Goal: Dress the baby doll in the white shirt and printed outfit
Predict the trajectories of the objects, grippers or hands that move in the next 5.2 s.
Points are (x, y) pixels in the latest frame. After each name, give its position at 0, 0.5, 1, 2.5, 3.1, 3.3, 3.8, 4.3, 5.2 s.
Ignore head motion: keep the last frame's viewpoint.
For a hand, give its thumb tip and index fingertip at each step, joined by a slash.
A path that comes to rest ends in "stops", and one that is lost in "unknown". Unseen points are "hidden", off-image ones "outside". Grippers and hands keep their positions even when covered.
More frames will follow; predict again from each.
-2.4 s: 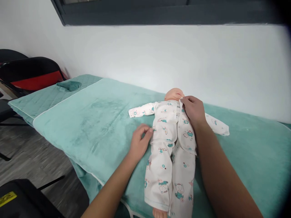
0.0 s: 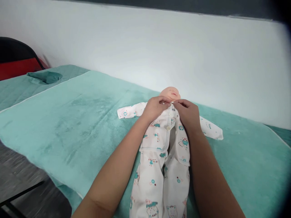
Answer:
white printed baby shirt: (168, 128) (166, 125) (167, 125) (165, 126) (167, 127) (167, 127) (167, 127) (167, 128) (177, 122)
left hand: (170, 105)/(172, 103) (171, 103)/(170, 101) (171, 104)/(171, 102) (173, 112)/(170, 116) (176, 114)/(172, 116) (177, 114)/(173, 116) (178, 114)/(173, 115) (176, 115)/(173, 111) (171, 137)/(171, 136)
right hand: (175, 104)/(173, 104) (174, 104)/(172, 104) (171, 107)/(172, 105) (173, 122)/(179, 124) (178, 114)/(177, 116) (177, 115)/(176, 117) (174, 118)/(174, 116) (173, 120)/(175, 116) (184, 139)/(183, 139)

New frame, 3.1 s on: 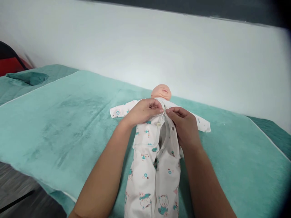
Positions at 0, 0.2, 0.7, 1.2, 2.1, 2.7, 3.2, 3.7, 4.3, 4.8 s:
white printed baby shirt: (157, 123) (158, 123) (158, 123) (158, 124) (166, 117) (167, 120) (167, 119) stops
left hand: (165, 110)/(162, 112) (166, 110)/(163, 112) (167, 110)/(163, 111) (165, 111)/(163, 107) (162, 132)/(162, 131) (165, 131)/(163, 133) (166, 129)/(163, 131) (163, 134)/(162, 129) (166, 134)/(163, 131) (160, 133)/(161, 130)
right hand: (167, 110)/(167, 112) (167, 111)/(166, 113) (164, 114)/(164, 113) (163, 116)/(165, 112) (173, 132)/(172, 133) (170, 135)/(168, 133) (170, 138)/(167, 136) (168, 139)/(170, 137) (166, 141)/(170, 135) (172, 135)/(172, 133)

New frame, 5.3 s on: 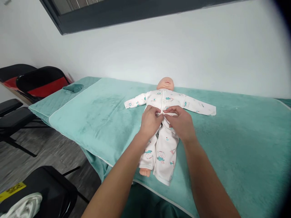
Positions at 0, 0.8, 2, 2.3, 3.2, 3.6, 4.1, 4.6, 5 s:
right hand: (165, 115)/(167, 112) (166, 113)/(168, 111) (167, 112)/(169, 111) (167, 112)/(169, 111) (169, 113)/(169, 111) (167, 111)/(168, 113) stops

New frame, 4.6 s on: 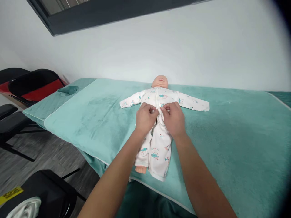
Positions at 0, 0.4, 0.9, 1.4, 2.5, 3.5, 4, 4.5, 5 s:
white printed baby shirt: (158, 98) (158, 98) (158, 98) (158, 98) (158, 99) (157, 99) (157, 99) (155, 103) (158, 105)
left hand: (156, 110)/(156, 112) (157, 109)/(156, 112) (152, 110)/(155, 108) (153, 108)/(155, 109) (157, 109)/(155, 110) (155, 111)/(153, 108) (151, 112)/(157, 109) (137, 108)/(134, 101) (119, 103)/(121, 96)
right hand: (163, 107)/(163, 109) (162, 107)/(162, 110) (162, 109)/(160, 108) (159, 111)/(158, 111) (157, 112)/(157, 110) (160, 111)/(157, 109) (162, 108)/(161, 106) (162, 107)/(163, 97) (197, 108)/(198, 102)

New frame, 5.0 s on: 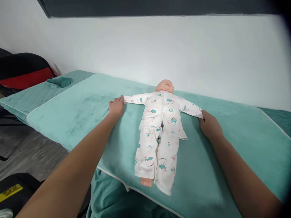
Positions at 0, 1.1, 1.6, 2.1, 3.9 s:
left hand: (121, 103)/(122, 95) (121, 114)/(120, 108) (121, 115)/(120, 109) (122, 115)/(121, 109) (121, 114)/(122, 110)
right hand: (199, 116)/(200, 110) (191, 134)/(190, 125) (159, 99)/(159, 96) (164, 95)/(161, 97) unknown

